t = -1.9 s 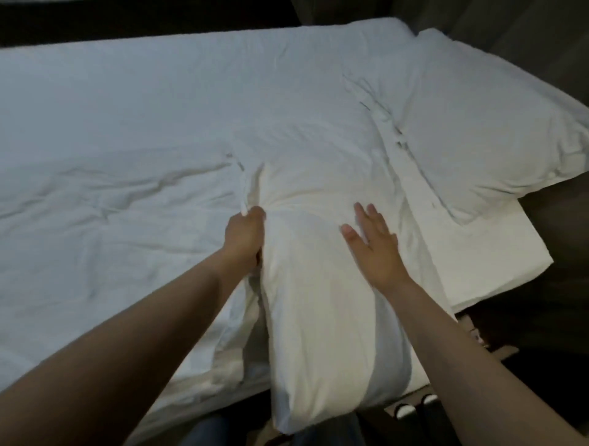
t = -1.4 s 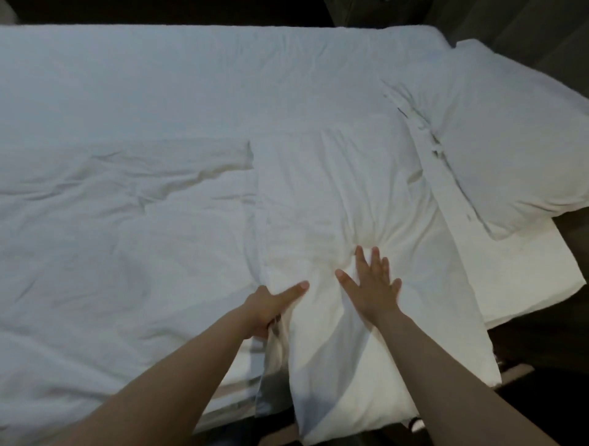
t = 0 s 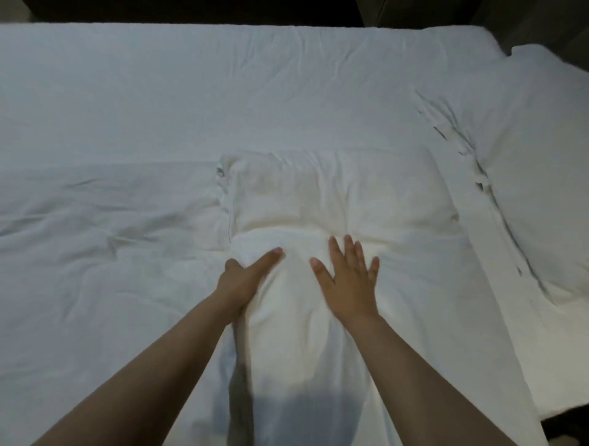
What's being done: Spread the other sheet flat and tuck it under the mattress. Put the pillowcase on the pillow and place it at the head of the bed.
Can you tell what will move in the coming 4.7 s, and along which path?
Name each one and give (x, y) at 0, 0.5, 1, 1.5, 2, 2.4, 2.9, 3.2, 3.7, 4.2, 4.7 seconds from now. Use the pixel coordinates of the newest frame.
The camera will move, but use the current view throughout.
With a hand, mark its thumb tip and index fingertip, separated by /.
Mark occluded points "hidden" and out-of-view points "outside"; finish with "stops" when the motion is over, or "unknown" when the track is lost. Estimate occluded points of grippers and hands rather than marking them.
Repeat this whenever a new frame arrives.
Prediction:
white duvet: (267, 299) (217, 322) (161, 374) (173, 355) outside stops
left hand: (275, 247)/(243, 262) (301, 378)/(270, 356) (226, 424)/(235, 437) outside outside outside outside unknown
right hand: (315, 261)/(333, 237) (337, 373)/(367, 341) outside outside outside outside unknown

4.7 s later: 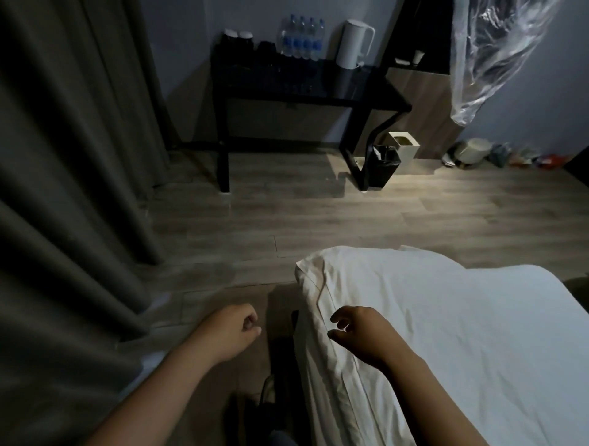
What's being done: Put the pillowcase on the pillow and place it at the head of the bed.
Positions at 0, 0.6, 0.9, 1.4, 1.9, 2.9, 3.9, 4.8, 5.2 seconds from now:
white duvet: (433, 354) (433, 354) (433, 354) (433, 354) (434, 361) (415, 336) (398, 324) (403, 316) (413, 325)
left hand: (261, 327)/(257, 323) (272, 237)/(270, 234) (269, 208)/(268, 206) (280, 217)/(278, 218) (292, 246)/(288, 250) (298, 241)/(296, 251) (311, 244)/(308, 267) (329, 228)/(320, 233) (360, 211)/(358, 209)
right hand: (329, 329)/(330, 317) (327, 240)/(329, 238) (319, 226)/(323, 228) (317, 234)/(327, 237) (324, 260)/(331, 265) (330, 239)/(337, 245) (327, 249)/(331, 253) (342, 247)/(354, 254) (360, 246)/(378, 256)

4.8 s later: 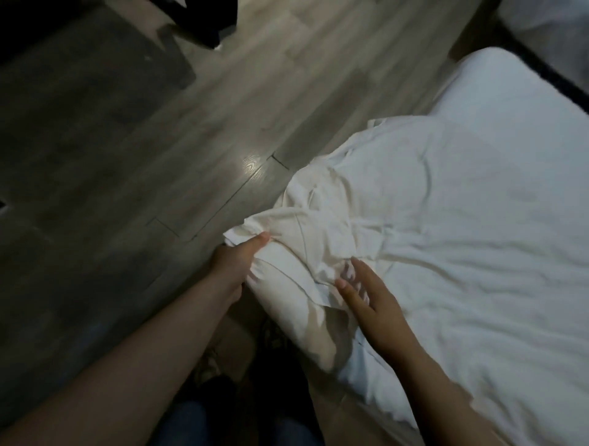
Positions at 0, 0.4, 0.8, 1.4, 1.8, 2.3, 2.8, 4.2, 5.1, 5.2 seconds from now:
white duvet: (451, 276) outside outside outside outside outside outside outside outside outside
left hand: (270, 232)/(252, 238) (392, 244)/(378, 236) outside outside outside outside outside outside outside outside
right hand: (341, 281)/(351, 255) (495, 398)/(506, 339) outside outside outside outside outside outside outside outside

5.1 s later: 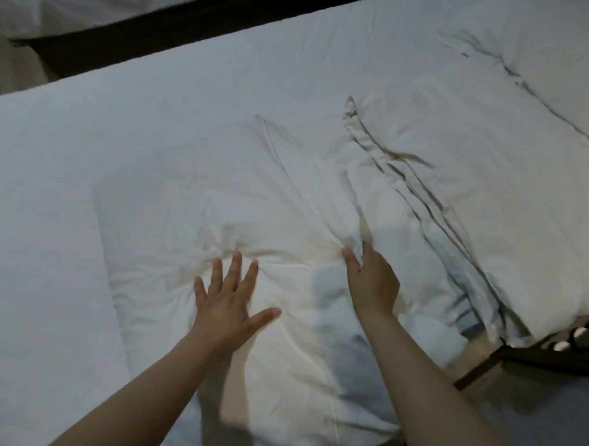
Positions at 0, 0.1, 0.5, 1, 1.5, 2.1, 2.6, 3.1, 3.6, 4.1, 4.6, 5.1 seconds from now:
white duvet: (359, 235) (361, 233) (358, 241) (342, 245) (342, 245) (367, 245) (369, 243) (377, 249) (357, 243) (343, 249) (361, 249) (416, 239)
left hand: (277, 310)/(253, 260) (282, 313)/(259, 264) (269, 321)/(255, 276) (236, 377)/(238, 325) outside/(182, 444) (330, 424)/(321, 373) (364, 378)/(346, 342) (281, 397)/(252, 379) (214, 410)/(167, 412) (195, 393)/(168, 398) (206, 383)/(180, 400) (371, 367)/(349, 389)
right hand: (348, 247)/(357, 247) (346, 257)/(361, 256) (331, 281)/(373, 264) (379, 362)/(404, 356) outside (423, 405)/(433, 365) (445, 378)/(447, 379) (369, 361)/(375, 308) (283, 352)/(318, 290) (283, 353)/(328, 291) (314, 345)/(360, 300) (481, 384)/(454, 331)

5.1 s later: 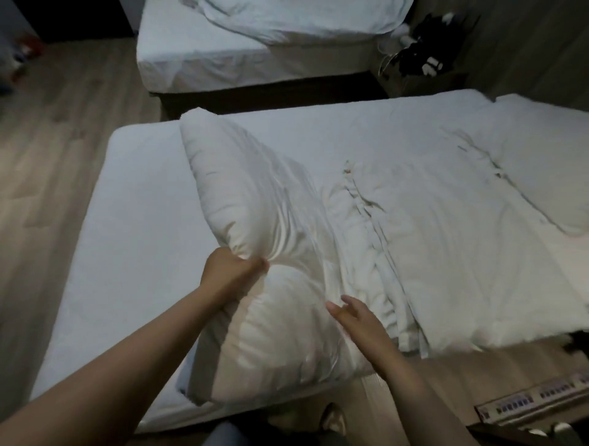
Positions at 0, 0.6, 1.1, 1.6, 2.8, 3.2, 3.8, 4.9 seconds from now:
white duvet: (354, 253) (414, 258) (408, 252) (402, 248) (444, 207) (568, 198) (577, 221) (523, 184)
left hand: (265, 263)/(254, 274) (364, 247)/(350, 248) (383, 253)/(364, 250) (373, 196)/(324, 216) (396, 83)/(389, 120) outside outside (546, 184)/(527, 166)
right hand: (328, 303)/(340, 293) (336, 332)/(380, 297) (332, 317)/(391, 298) (369, 320)/(387, 329) (499, 278)/(525, 283) outside outside (553, 189)/(549, 188)

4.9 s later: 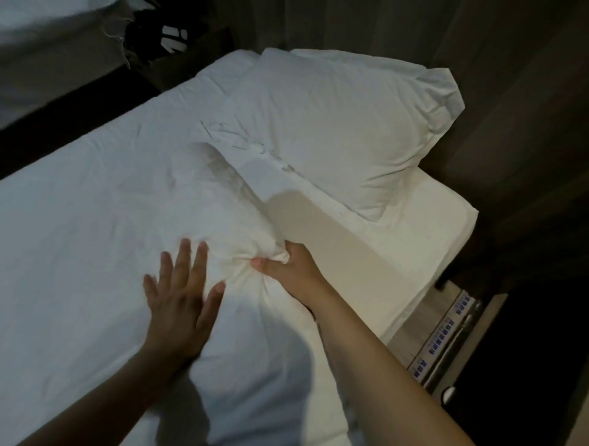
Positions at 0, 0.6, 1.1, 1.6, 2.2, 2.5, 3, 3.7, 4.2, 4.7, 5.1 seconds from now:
white duvet: (189, 299) (200, 299) (202, 308) (198, 326) (163, 371) (160, 387) (166, 402) (154, 428) (154, 438) (128, 442) (128, 442)
left hand: (221, 283)/(204, 244) (255, 276)/(237, 242) (276, 287)/(248, 246) (258, 345)/(236, 285) outside/(195, 394) outside/(176, 420) outside outside outside outside unknown
right hand: (255, 262)/(259, 253) (302, 276)/(326, 272) (352, 344)/(361, 327) (329, 365)/(365, 339) (283, 424)/(348, 399) outside outside outside outside outside unknown

